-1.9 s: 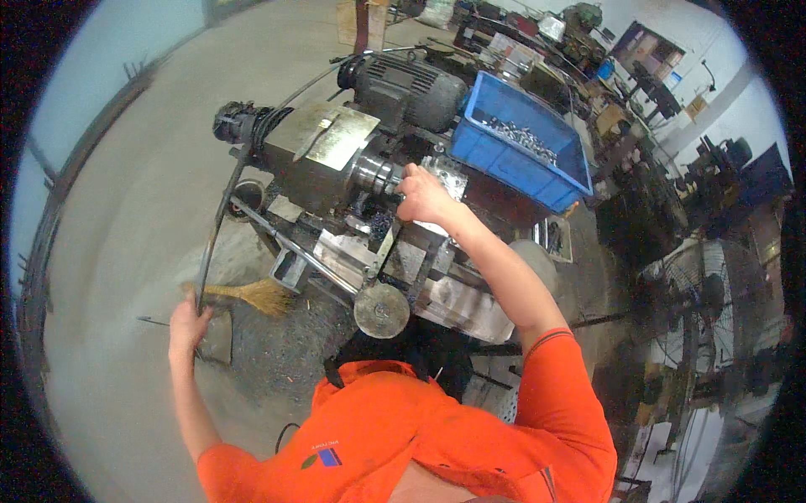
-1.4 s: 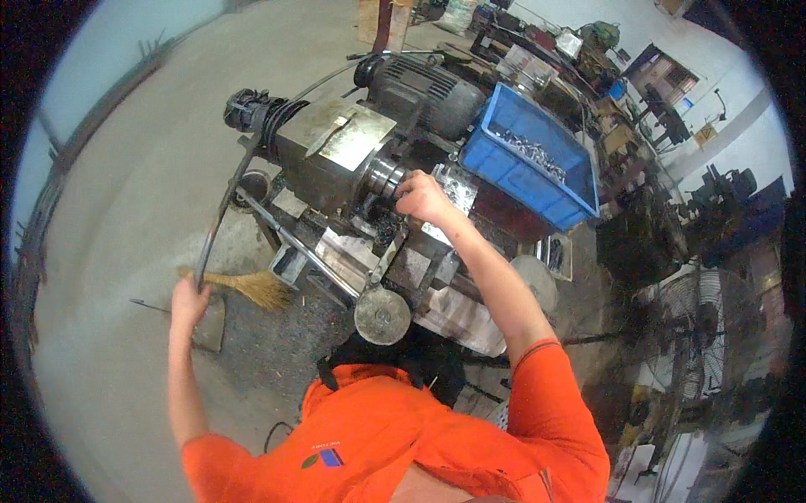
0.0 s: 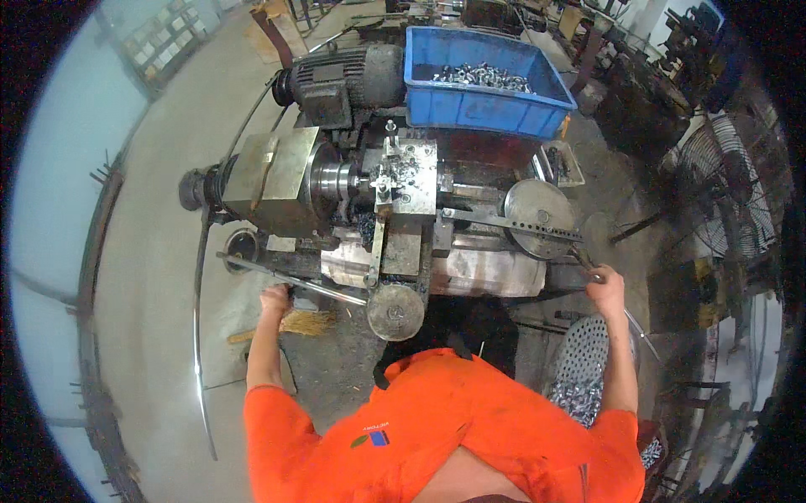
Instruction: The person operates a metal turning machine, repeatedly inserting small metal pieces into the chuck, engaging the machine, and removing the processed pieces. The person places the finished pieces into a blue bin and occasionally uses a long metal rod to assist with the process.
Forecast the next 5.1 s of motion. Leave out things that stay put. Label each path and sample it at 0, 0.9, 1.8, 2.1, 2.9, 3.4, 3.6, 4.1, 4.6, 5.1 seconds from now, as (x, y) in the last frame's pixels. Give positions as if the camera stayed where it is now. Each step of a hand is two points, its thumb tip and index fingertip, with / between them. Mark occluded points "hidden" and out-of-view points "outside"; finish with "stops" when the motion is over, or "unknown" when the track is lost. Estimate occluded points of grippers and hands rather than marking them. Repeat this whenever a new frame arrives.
long feed lever with large disc: (617, 302) (568, 340) (600, 306) (617, 286) (619, 298) stops
small dark switch handle: (285, 292) hidden hidden hidden (299, 298) (278, 311) hidden hidden hidden hidden
left hand: (290, 299)/(283, 292) (260, 258)/(264, 269) (259, 261)/(265, 273) (254, 269)/(266, 276) (307, 298)/(295, 300) (284, 316)/(282, 310) (226, 301)/(221, 290) (204, 350)/(198, 355) (200, 345)/(198, 347) (219, 352)/(212, 355)
right hand: (592, 286)/(593, 270) (561, 358)/(561, 361) (604, 325)/(609, 319) (612, 299)/(629, 281) (605, 302)/(621, 292) (544, 247)/(554, 216) (451, 206)/(442, 175) (360, 204)/(359, 194) stops

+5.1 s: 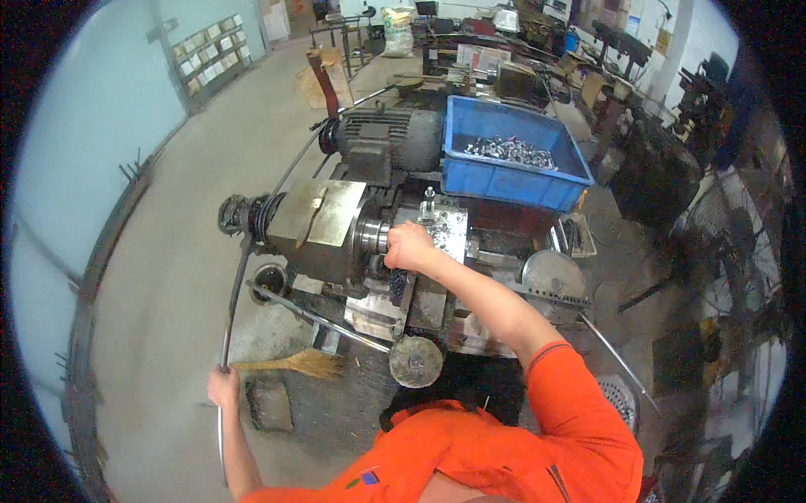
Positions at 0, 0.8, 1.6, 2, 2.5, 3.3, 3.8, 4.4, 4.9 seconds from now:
long steel clamping lever: (228, 340) (245, 334) (243, 326) (233, 286) (233, 286) (245, 329) (247, 325) (247, 324) (244, 343)
small metal workpiece: (390, 238) (409, 223) hidden hidden hidden hidden hidden hidden hidden
small metal workpiece: hidden hidden hidden hidden hidden hidden hidden (520, 304) (402, 232)
left hand: (231, 369)/(223, 370) (258, 367)/(252, 365) (253, 352)/(254, 346) (236, 345)/(241, 349) (237, 343)/(243, 343) (252, 344)/(254, 341) (253, 343)/(255, 339) (257, 350)/(252, 349) (256, 385)/(250, 385)
right hand: (394, 257)/(398, 247) (416, 237)/(418, 229) (586, 315)/(584, 300) (590, 405)/(594, 407) (558, 444)/(561, 448) (544, 446)/(549, 448) (553, 442)/(555, 443) (530, 324)/(516, 316) (411, 251)/(405, 244)

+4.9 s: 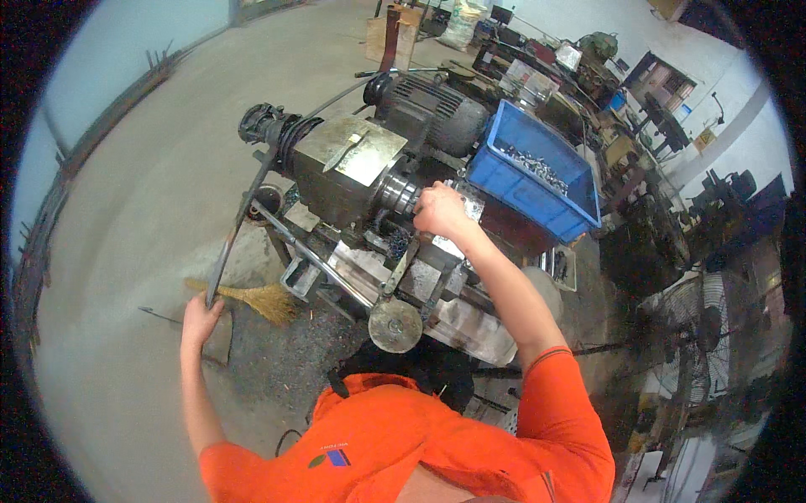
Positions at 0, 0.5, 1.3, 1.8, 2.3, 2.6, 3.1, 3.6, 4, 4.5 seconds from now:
long steel clamping lever: (225, 254) (224, 251) (182, 224) (196, 244) stops
long feed lever with large disc: (584, 392) (584, 392) (584, 392) (584, 392) (573, 387) (563, 397) (526, 410) (542, 402) (586, 379) (598, 381)
sliding steel tool block: (462, 216) (462, 216) (462, 216) (462, 216) (449, 221) (448, 219) (469, 224) (488, 228) (466, 222) (485, 218)
small dark switch handle: hidden hidden hidden (282, 276) (267, 265) hidden hidden hidden hidden (283, 267)
left hand: (219, 303)/(212, 302) (219, 306)/(210, 305) (160, 249)/(158, 244) (285, 282)/(275, 272) (272, 272)/(265, 264) (262, 225)/(262, 233) (285, 222)/(281, 242) (283, 220)/(280, 241) (288, 226)/(287, 237) (296, 275)/(281, 271)
right hand: (425, 220)/(420, 212) (411, 208)/(412, 207) (422, 188)/(418, 192) (541, 305)/(542, 292) (560, 389)/(569, 380) (556, 416)/(564, 413) (497, 433)/(495, 429) (511, 431)/(516, 425) (575, 390)/(589, 379) (500, 403)/(511, 391)

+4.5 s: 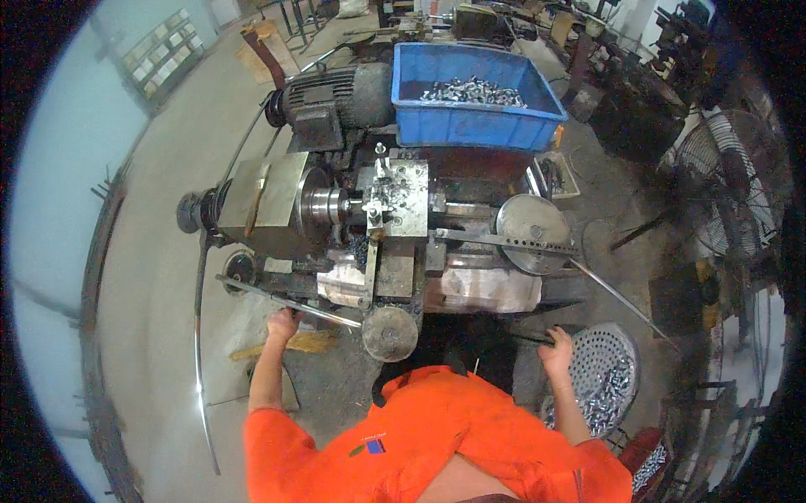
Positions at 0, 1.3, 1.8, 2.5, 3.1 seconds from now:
long steel clamping lever: (196, 342) (199, 335) (203, 328) (216, 324) (218, 319)
small metal workpiece: (351, 205) (346, 207) (341, 207) (377, 171) hidden
left hand: (303, 314)/(290, 317) (202, 358)/(196, 363) (215, 356)/(205, 363) (231, 338)/(231, 335) (232, 335)/(233, 332)
right hand: (547, 347)/(554, 330) (356, 222)/(357, 215) (352, 224)/(353, 214) (384, 186)/(391, 177) (562, 230)/(566, 206)

